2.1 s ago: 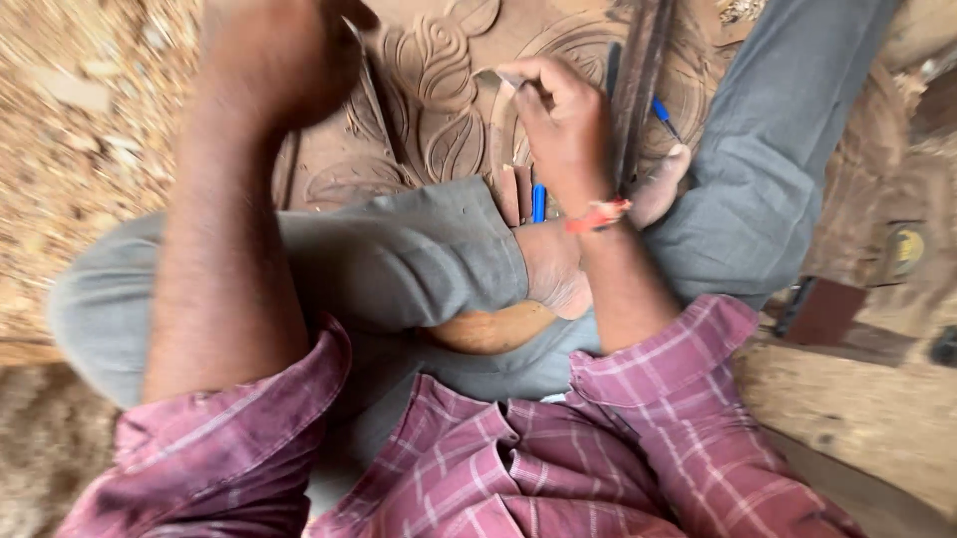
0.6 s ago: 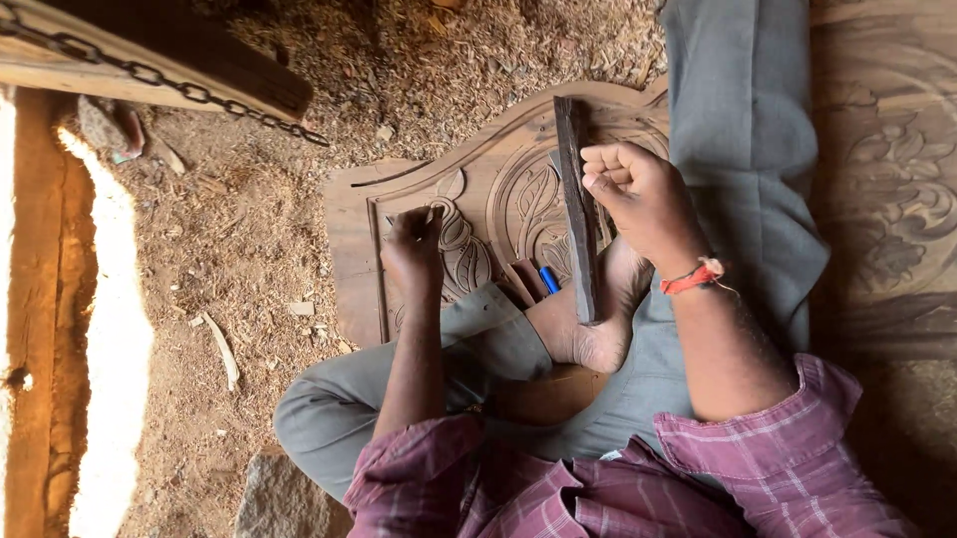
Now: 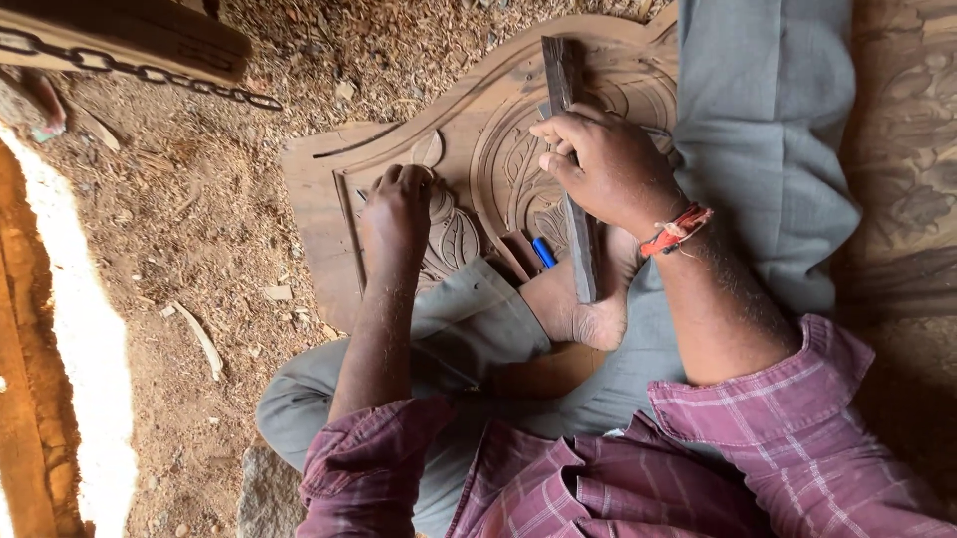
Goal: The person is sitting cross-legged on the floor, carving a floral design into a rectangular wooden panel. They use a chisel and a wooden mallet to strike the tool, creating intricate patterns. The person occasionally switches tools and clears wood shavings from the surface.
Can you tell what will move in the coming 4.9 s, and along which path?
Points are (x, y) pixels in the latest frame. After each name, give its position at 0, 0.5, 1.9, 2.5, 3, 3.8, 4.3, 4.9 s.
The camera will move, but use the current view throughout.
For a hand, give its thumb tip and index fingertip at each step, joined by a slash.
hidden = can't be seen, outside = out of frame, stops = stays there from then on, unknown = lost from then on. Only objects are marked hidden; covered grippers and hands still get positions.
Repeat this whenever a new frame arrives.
left hand: (430, 181)/(421, 181) (416, 193)/(409, 197) (419, 166)/(406, 174) (423, 172)/(412, 177) (419, 178)/(407, 182) (413, 211)/(399, 217) (424, 169)/(409, 181) (422, 178)/(406, 180)

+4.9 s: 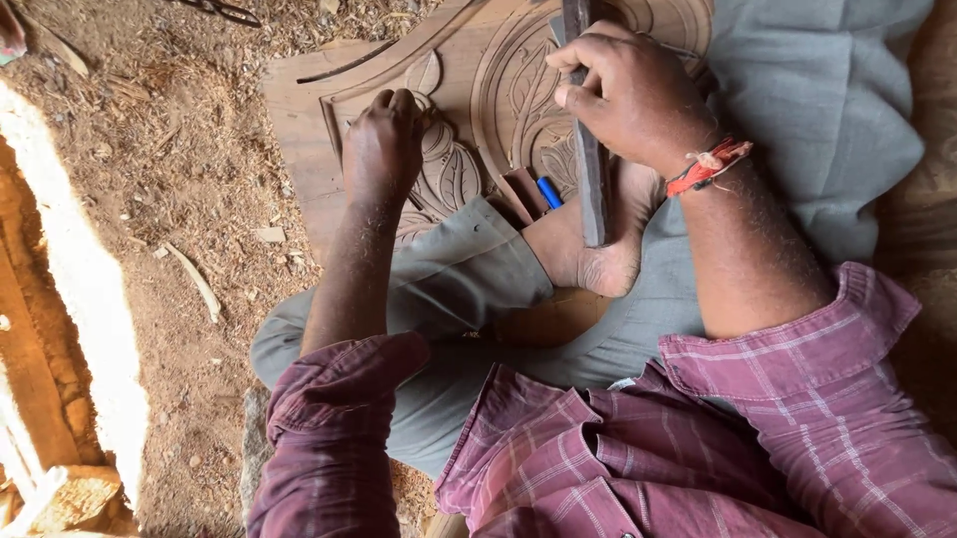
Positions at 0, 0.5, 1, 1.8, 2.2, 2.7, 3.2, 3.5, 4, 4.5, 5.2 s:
left hand: (423, 113)/(404, 115) (413, 140)/(399, 151) (407, 119)/(390, 128) (405, 108)/(409, 121) (409, 112)/(402, 117) (409, 116)/(404, 123) (411, 131)/(399, 136) (407, 140)/(393, 147) (411, 149)/(396, 155) (400, 105)/(398, 120) (415, 115)/(413, 123)

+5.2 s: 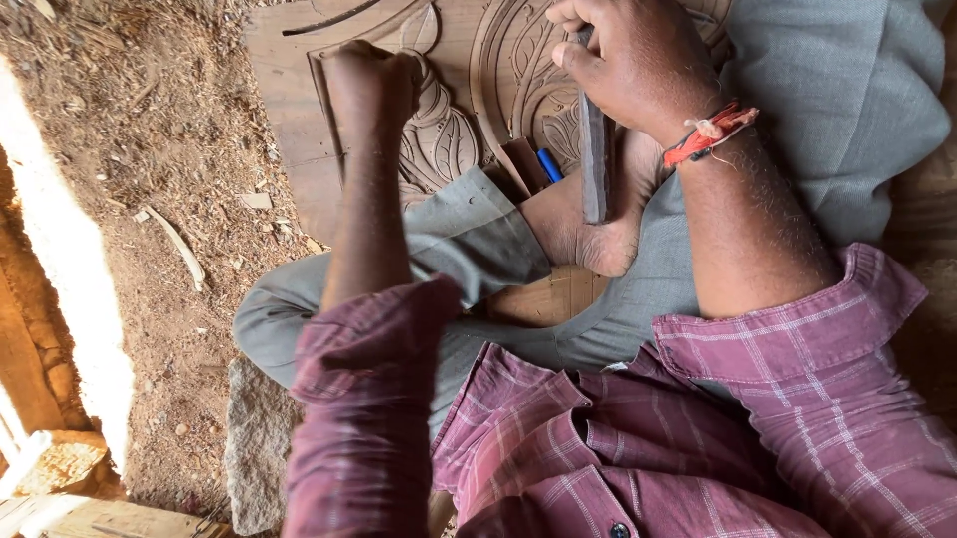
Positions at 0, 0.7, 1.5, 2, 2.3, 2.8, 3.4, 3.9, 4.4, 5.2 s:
thin metal chisel: hidden hidden hidden hidden (371, 100) (360, 75) (354, 66) stops
small folded piece of sandpaper: hidden hidden hidden hidden hidden (444, 108) (425, 29) outside outside (410, 19)
left hand: (404, 73)/(401, 81) (395, 66)/(394, 73) (413, 68)/(403, 75) (409, 95)/(395, 100) (422, 106)/(411, 112) (410, 100)/(394, 113) (416, 126)/(423, 119) (488, 126)/(434, 97) (492, 120)/(448, 102) (496, 137)/(467, 104)
right hand: (551, 52)/(559, 17) (561, 52)/(567, 28) (561, 46)/(586, 36) (582, 46)/(611, 47) (601, 39)/(609, 27) (450, 165)/(432, 112) (421, 56)/(434, 41) (401, 25)/(403, 3) (417, 16)/outside (402, 35)/(423, 32)

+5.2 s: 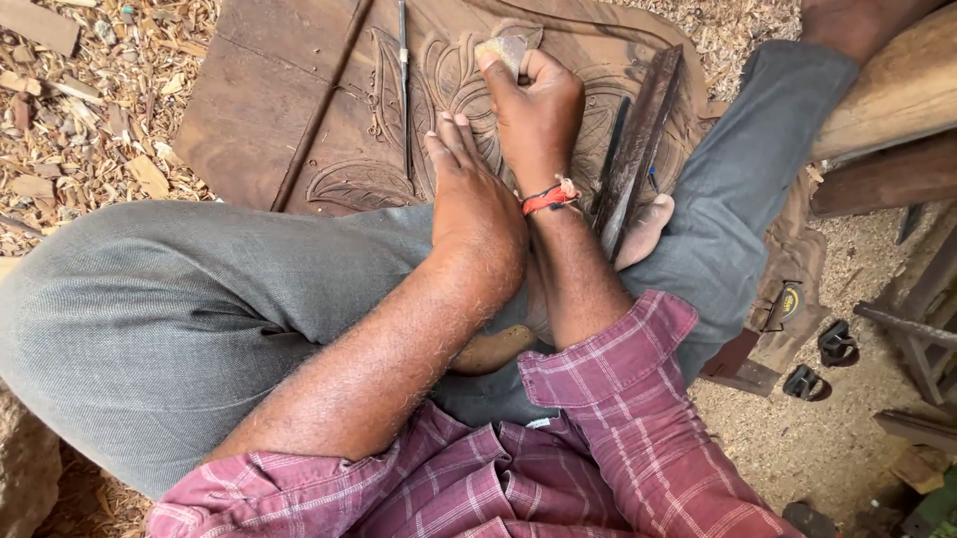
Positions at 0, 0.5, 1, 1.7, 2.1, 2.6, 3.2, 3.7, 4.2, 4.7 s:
small folded piece of sandpaper: (501, 54) (495, 27) (501, 44) (495, 100) (523, 36) (499, 46) (563, 186) (571, 209) (551, 192) (538, 207)
left hand: (505, 216)/(479, 159) (502, 218)/(484, 162) (413, 89)/(405, 88) (415, 71)/(409, 62) (417, 68)/(411, 61) (432, 78)/(425, 57) (417, 117)/(406, 111) (520, 256)/(489, 233) (507, 256)/(470, 224) (489, 270)/(469, 246)
right hand: (486, 56)/(492, 69) (479, 32)/(488, 42) (488, 54)/(493, 59) (481, 103)/(479, 106) (515, 41)/(511, 51) (500, 52)/(510, 50) (558, 200)/(546, 185) (573, 215)/(571, 197) (550, 196)/(551, 189) (541, 215)/(543, 183)

